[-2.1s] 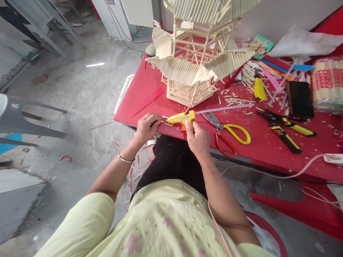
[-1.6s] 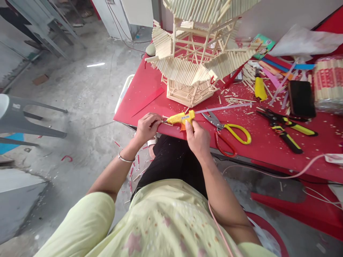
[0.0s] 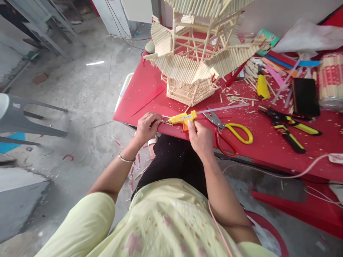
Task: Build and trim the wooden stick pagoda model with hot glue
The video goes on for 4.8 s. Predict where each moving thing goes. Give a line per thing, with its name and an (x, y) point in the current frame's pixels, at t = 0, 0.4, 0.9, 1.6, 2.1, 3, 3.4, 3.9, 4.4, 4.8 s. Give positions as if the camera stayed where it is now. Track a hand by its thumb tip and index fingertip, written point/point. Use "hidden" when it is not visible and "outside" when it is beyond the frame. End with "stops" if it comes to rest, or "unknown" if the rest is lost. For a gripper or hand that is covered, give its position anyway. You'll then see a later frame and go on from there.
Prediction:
right hand: (190, 121)/(189, 129) (189, 120)/(189, 125) (190, 120)/(189, 124) (190, 121)/(188, 126) (190, 122)/(188, 126) (190, 122)/(189, 124) stops

